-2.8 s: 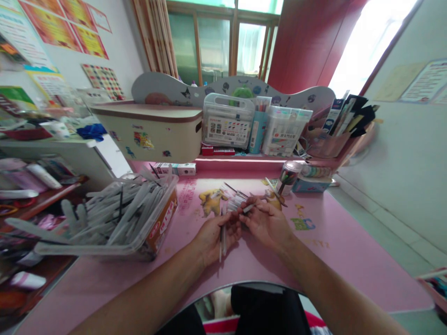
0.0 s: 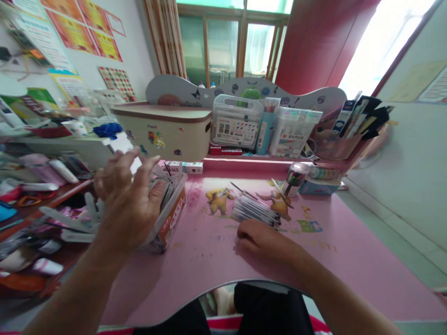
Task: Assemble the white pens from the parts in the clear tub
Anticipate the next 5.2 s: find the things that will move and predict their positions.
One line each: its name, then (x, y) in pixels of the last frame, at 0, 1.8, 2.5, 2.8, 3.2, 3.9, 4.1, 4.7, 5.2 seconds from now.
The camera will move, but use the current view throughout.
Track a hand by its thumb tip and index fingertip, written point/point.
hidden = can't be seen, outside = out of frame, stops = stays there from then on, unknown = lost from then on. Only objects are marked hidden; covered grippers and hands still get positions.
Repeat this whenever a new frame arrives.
white pen: hidden hidden hidden (248, 220) (232, 210) (231, 213) (232, 214) (223, 209) (237, 223)
left hand: (164, 183)/(161, 163) (173, 221)/(184, 210) (249, 248)/(251, 252) (237, 227)/(249, 217) (241, 209)/(245, 217) (242, 214)/(240, 219) (240, 213)/(239, 218) (228, 202)/(229, 212) (239, 225)/(244, 225)
right hand: (241, 243)/(239, 245) (263, 205)/(261, 206) (256, 221)/(254, 221) (250, 226)/(253, 226) (246, 220)/(242, 209) (241, 227)/(241, 232) (241, 225)/(242, 233) (246, 213)/(241, 215) (249, 210)/(256, 226)

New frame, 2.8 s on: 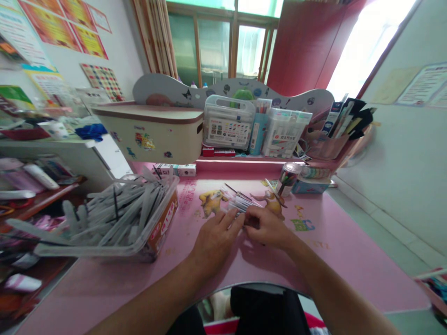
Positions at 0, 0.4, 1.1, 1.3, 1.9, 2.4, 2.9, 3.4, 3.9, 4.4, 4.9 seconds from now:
white pen: (243, 221) (226, 213) (225, 216) (226, 217) (217, 212) (232, 225) stops
left hand: (231, 230)/(243, 219) (236, 211)/(239, 219) (236, 216)/(235, 221) (235, 215)/(233, 220) (222, 204)/(223, 214) (234, 227)/(239, 227) stops
right hand: (245, 228)/(248, 228) (241, 222)/(236, 211) (235, 230)/(235, 235) (235, 227)/(237, 236) (241, 215)/(235, 217) (243, 212)/(250, 227) (241, 216)/(247, 224) (241, 216)/(248, 227) (240, 220)/(245, 222) (243, 222)/(245, 219) (239, 220)/(246, 220)

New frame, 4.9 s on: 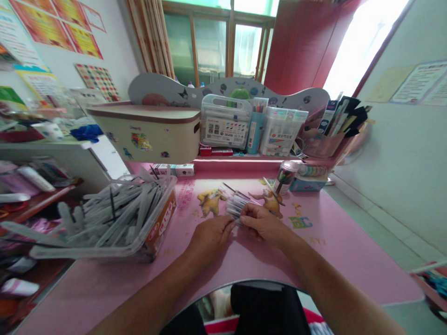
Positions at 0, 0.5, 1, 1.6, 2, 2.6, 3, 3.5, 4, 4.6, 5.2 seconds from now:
white pen: (231, 224) (224, 223) (219, 215) (208, 222) (232, 243) (215, 223) (176, 201) (53, 183) (106, 197) hidden hidden
white pen: hidden hidden hidden hidden hidden hidden hidden (232, 224) (232, 223) (232, 224) (250, 238)
thin pen refill: hidden (240, 212) (251, 185) hidden hidden hidden hidden hidden hidden hidden hidden
left hand: (232, 225)/(235, 227) (232, 222)/(234, 222) (230, 213)/(230, 210) (212, 209)/(213, 208) (235, 222)/(237, 222) (221, 213)/(223, 213) (189, 196)/(190, 189) (89, 184)/(91, 173) (129, 196)/(128, 183) (136, 196)/(116, 160) (224, 234)/(242, 221)
right hand: (237, 219)/(244, 219) (246, 208)/(252, 211) (273, 188)/(280, 196) (240, 212)/(240, 217) (232, 225)/(227, 229) (248, 212)/(242, 212) (246, 224)/(246, 227) (243, 226)/(243, 230) (243, 226)/(243, 231) (242, 228)/(241, 230) (235, 227)/(238, 223)

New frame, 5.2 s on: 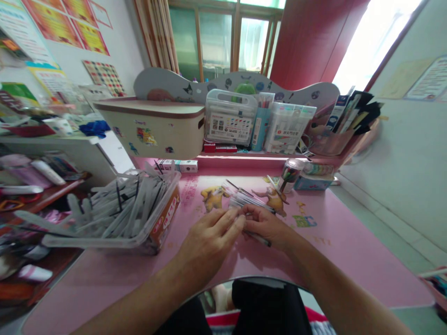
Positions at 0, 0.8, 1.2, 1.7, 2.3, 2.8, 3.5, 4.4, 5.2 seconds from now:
white pen: (253, 234) (229, 210) (229, 212) (224, 206) (225, 235) (224, 238) (218, 236) stops
left hand: (227, 230)/(245, 218) (241, 209)/(242, 216) (240, 210)/(234, 223) (232, 201)/(234, 212) (243, 225)/(246, 231) (240, 226)/(246, 237) (236, 220)/(230, 230) (237, 224)/(232, 233) (236, 223)/(232, 233)
right hand: (238, 224)/(241, 220) (237, 221)/(233, 223) (235, 220)/(229, 227) (239, 211)/(235, 213) (244, 205)/(254, 222) (244, 214)/(247, 219) (243, 211)/(246, 221) (242, 213)/(252, 225) (241, 213)/(250, 222)

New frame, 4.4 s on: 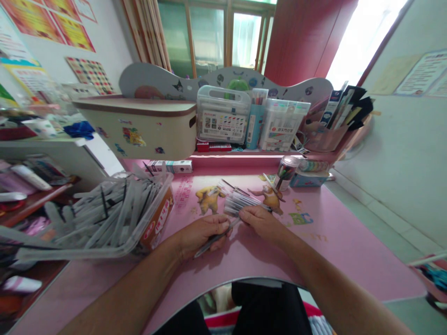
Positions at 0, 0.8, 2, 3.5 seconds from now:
white pen: (213, 240) (213, 240) (215, 223) (223, 238)
left hand: (232, 225)/(228, 234) (232, 225)/(228, 235) (225, 232)/(225, 222) (224, 214)/(228, 212)
right hand: (238, 213)/(248, 225) (236, 214)/(246, 222) (273, 188)/(280, 188) (248, 199)/(237, 200)

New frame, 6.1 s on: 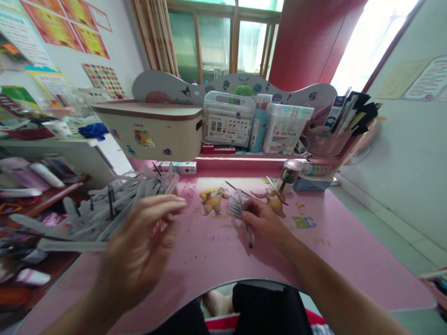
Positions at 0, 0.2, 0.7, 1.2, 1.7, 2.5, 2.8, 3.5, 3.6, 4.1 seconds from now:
white pen: (246, 220) (241, 220) (225, 201) (226, 209) (224, 210) (221, 233) (219, 241) (216, 238) stops
left hand: (197, 234)/(203, 217) (232, 237)/(245, 219) (237, 200)/(241, 205) (235, 210)/(233, 220) (236, 212)/(231, 224) (231, 212)/(230, 222) (238, 229)/(241, 234) (238, 227)/(238, 234) (238, 226)/(234, 229) (236, 228)/(231, 231)
right hand: (240, 213)/(242, 210) (243, 214)/(246, 193) (240, 213)/(239, 208) (232, 221)/(226, 227) (230, 221)/(229, 230) (245, 205)/(242, 217) (243, 205)/(249, 225) (241, 210)/(250, 227) (240, 212)/(249, 225) (240, 213)/(247, 220)

